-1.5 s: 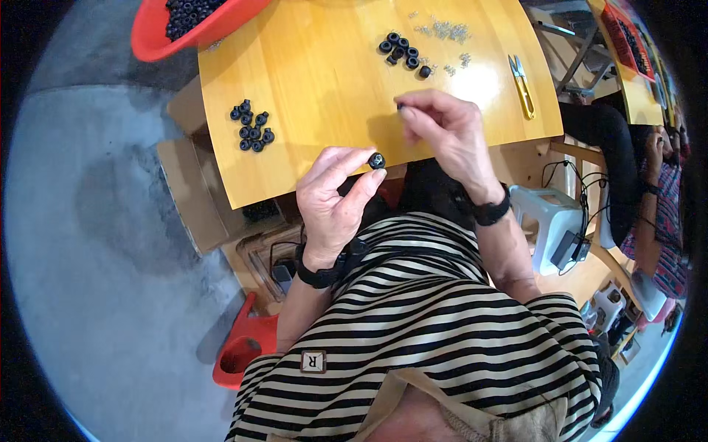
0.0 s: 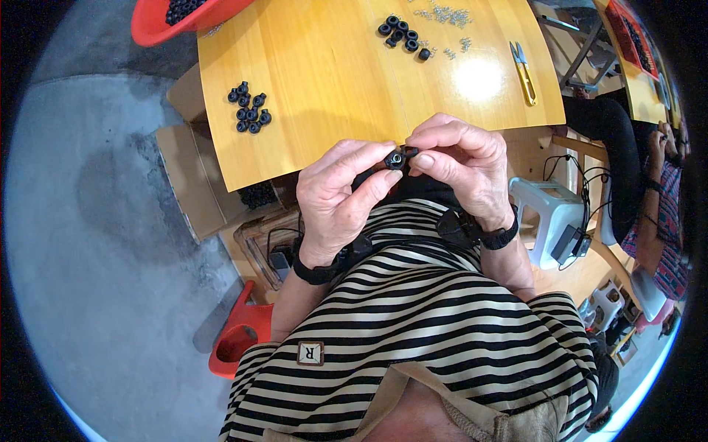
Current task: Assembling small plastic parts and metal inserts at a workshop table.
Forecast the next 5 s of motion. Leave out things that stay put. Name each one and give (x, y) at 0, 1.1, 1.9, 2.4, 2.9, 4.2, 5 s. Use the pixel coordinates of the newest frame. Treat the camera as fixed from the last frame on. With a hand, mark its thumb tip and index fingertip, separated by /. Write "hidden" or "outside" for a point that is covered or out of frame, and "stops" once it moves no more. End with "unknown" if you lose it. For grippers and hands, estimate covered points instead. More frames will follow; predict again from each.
left hand: (393, 178)/(389, 146) (395, 172)/(393, 145) (397, 172)/(397, 147) (394, 176)/(393, 146) (395, 175)/(392, 145) (401, 173)/(398, 144) (399, 184)/(406, 164)
right hand: (417, 160)/(411, 145) (414, 162)/(408, 147) (416, 166)/(408, 152) (416, 165)/(414, 155) (416, 163)/(414, 157) (397, 158)/(411, 168) (402, 179)/(393, 183)

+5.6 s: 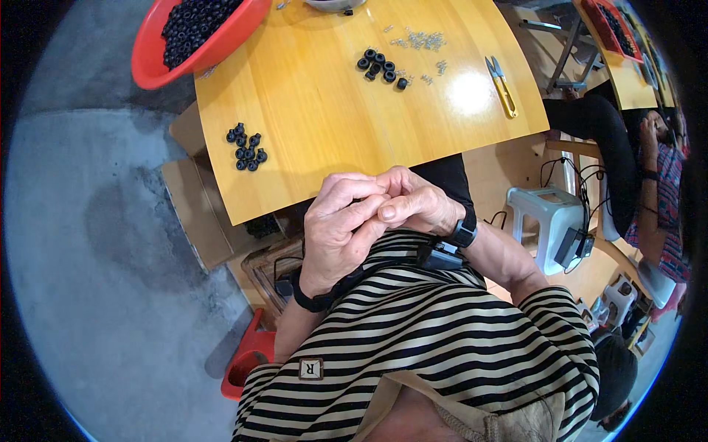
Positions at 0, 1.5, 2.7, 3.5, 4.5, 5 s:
black plastic cord-lock barrel: hidden (370, 200) (371, 203) (371, 200) (308, 185) (246, 152)
left hand: (389, 215)/(389, 197) (379, 204)/(374, 181) (375, 209)/(367, 187) (378, 207)/(368, 188) (314, 193)/(301, 179) (253, 159)/(238, 149)
right hand: (381, 208)/(373, 212) (379, 178)/(382, 207) (380, 175)/(376, 207) (383, 170)/(379, 208) (389, 140)/(393, 156) (390, 135)/(401, 146)

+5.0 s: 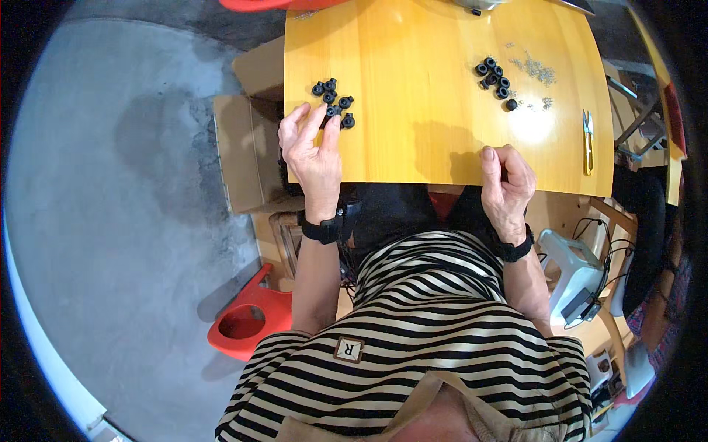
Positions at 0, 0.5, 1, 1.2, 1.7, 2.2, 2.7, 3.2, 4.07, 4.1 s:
black plastic cord-lock barrel: (333, 112) (324, 120) stops
black plastic cord-lock barrel: (511, 105) (511, 105) (511, 105) (511, 105) (511, 105) (511, 105) (511, 105) (513, 110) (487, 181) (489, 183)
left hand: (334, 121)/(322, 105) (336, 116)/(323, 102) (326, 129)/(317, 113) (325, 129)/(317, 114) (312, 126)/(292, 113) (310, 126)/(286, 112) (310, 129)/(287, 115) (311, 136)/(290, 120) (453, 180)/(462, 155) (457, 182)/(467, 157)
right hand: (486, 149)/(490, 163) (485, 151)/(489, 164) (487, 150)/(489, 161) (485, 147)/(487, 160) (482, 141)/(483, 153) (484, 138)/(484, 148) (514, 113)/(520, 95) (510, 115)/(519, 108) (503, 172)/(485, 166) (503, 175)/(486, 171)

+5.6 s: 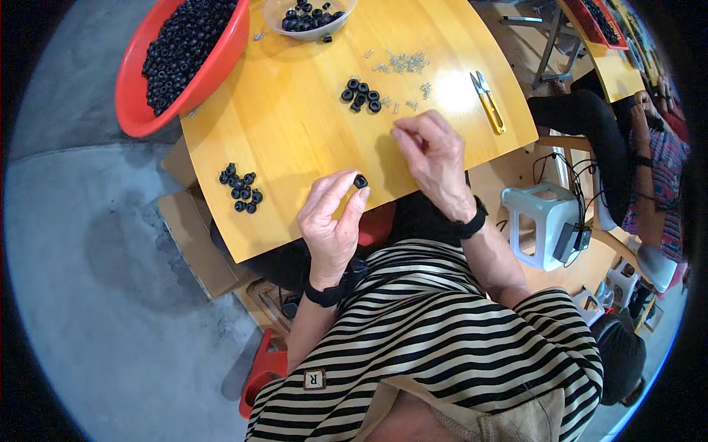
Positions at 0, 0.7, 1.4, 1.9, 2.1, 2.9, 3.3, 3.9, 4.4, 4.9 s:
black plastic cord-lock barrel: (361, 181) (366, 179) (384, 196) (386, 200) (388, 202) (375, 180) (352, 162) (342, 167) (343, 172) (344, 177)
small metal spring: (412, 105) (402, 145) (390, 195) (388, 200) (390, 201) (364, 167) (354, 154) (341, 162) (341, 168) (341, 175)
bunch of black plastic barrels: (361, 96) (361, 96) (361, 96) (361, 96) (361, 96) (361, 96) (353, 95) (349, 120) (359, 120) (359, 120)
left hand: (362, 192)/(355, 173) (366, 189)/(360, 171) (381, 202)/(380, 181) (387, 210)/(380, 186) (390, 208)/(385, 186) (374, 187)/(370, 167) (354, 174)/(346, 155) (346, 180)/(336, 162) unknown
right hand: (398, 133)/(401, 128) (398, 113)/(405, 112) (393, 190)/(396, 191) (390, 184)/(394, 198) (395, 178)/(395, 198) (375, 172)/(375, 188) (365, 141)/(358, 94) (367, 171)/(345, 131) (380, 144)/(375, 131) (367, 141)/(344, 118)

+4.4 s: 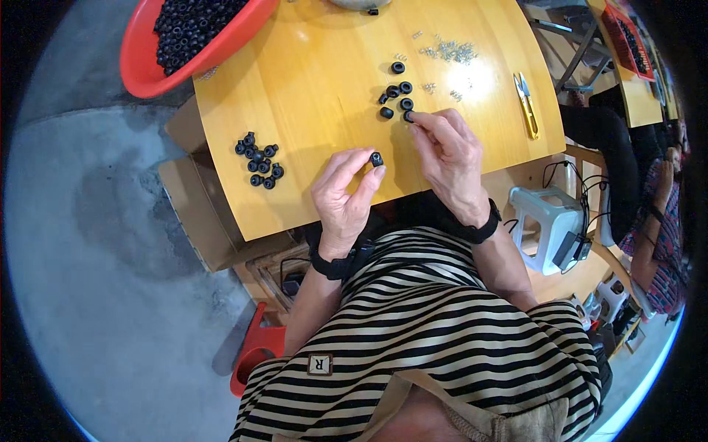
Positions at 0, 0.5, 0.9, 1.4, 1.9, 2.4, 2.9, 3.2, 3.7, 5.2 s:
black plastic cord-lock barrel: (377, 156) (378, 160) (379, 160) (377, 160) (395, 197) (397, 208) (397, 208) (397, 208) (400, 202) (405, 207)
small metal spring: (377, 154) (378, 158) (379, 159) (377, 158) (396, 196) (397, 207) (397, 207) (398, 207) (401, 201) (406, 206)
small black plastic plunger: (383, 98) hidden hidden hidden (412, 175) (413, 185) (406, 182) (408, 182) (421, 200) (421, 209)
right hand: (418, 130)/(416, 116) (402, 125)/(383, 97) (402, 122)/(384, 98) (432, 110)/(426, 97) (426, 170)/(408, 157) (419, 188)/(414, 175) (413, 190)/(406, 171) (415, 187)/(412, 174) (425, 209)/(426, 194) (423, 217)/(424, 203)

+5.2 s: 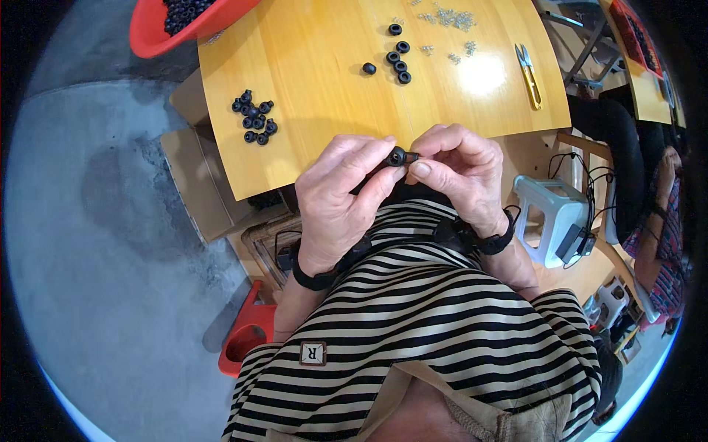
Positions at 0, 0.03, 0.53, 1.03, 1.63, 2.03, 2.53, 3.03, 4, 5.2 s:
black plastic cord-lock barrel: (396, 157) (396, 157) (396, 158) (404, 163) (413, 173) (410, 174) (407, 176) (403, 177) hidden (390, 166)
left hand: (398, 172)/(393, 142) (397, 172)/(392, 141) (395, 174)/(393, 143) (402, 174)/(404, 148) (415, 185)/(417, 155) (407, 185)/(415, 163) (412, 195)/(416, 174) (409, 187)/(412, 160) (409, 185)/(410, 157) (394, 175)/(389, 152)
right hand: (415, 168)/(416, 152) (414, 168)/(416, 152) (413, 166)/(413, 157) (415, 170)/(417, 155) (414, 181)/(403, 166) (406, 184)/(412, 182) (414, 190)/(384, 184) (402, 185)/(392, 181) (405, 182)/(390, 179) (399, 164)/(406, 168)

